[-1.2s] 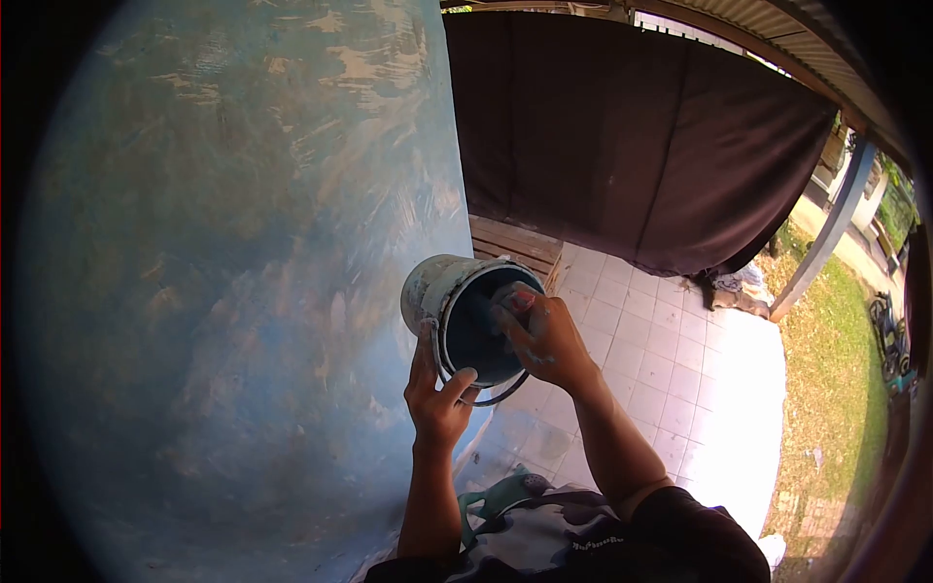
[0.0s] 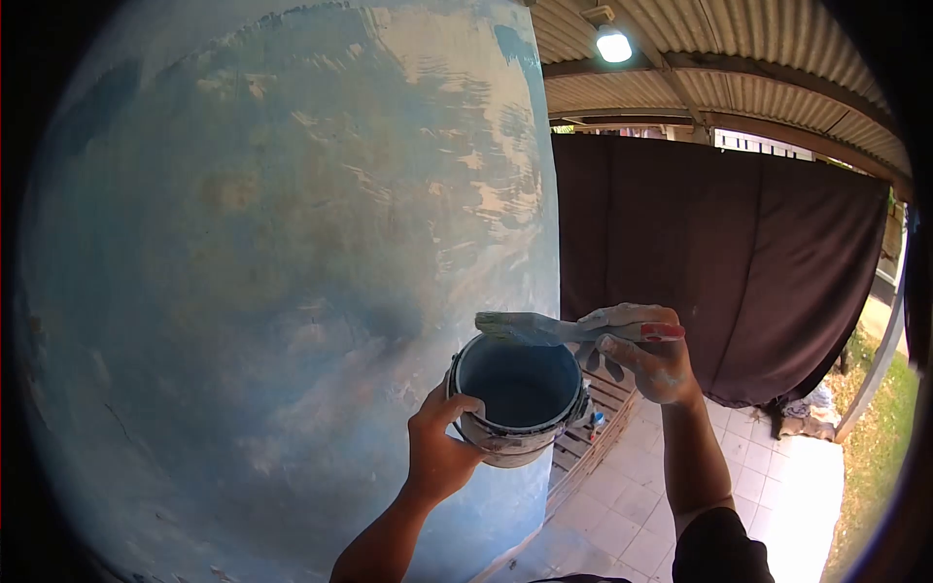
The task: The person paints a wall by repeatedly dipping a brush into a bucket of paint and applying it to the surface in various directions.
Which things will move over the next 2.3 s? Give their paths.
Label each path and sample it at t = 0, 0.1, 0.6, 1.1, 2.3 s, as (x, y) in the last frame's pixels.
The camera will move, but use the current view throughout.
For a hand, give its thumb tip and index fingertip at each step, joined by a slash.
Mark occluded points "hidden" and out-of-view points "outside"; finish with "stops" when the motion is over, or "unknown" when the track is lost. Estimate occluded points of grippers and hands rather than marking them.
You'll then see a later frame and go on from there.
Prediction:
paint-stained bucket: (516, 401) (509, 379) (508, 251) (500, 227) (507, 218)
paintbrush with red-tipped handle: (574, 331) (570, 291) (576, 68) (550, 91) (565, 73)
left hand: (498, 434)/(475, 406) (490, 412)/(469, 378) (469, 250)/(465, 205) (468, 227)/(459, 188) (477, 216)/(464, 180)
right hand: (598, 344)/(584, 324) (603, 303)/(591, 286) (598, 65)/(579, 68) (570, 79)/(557, 87) (581, 69)/(568, 70)

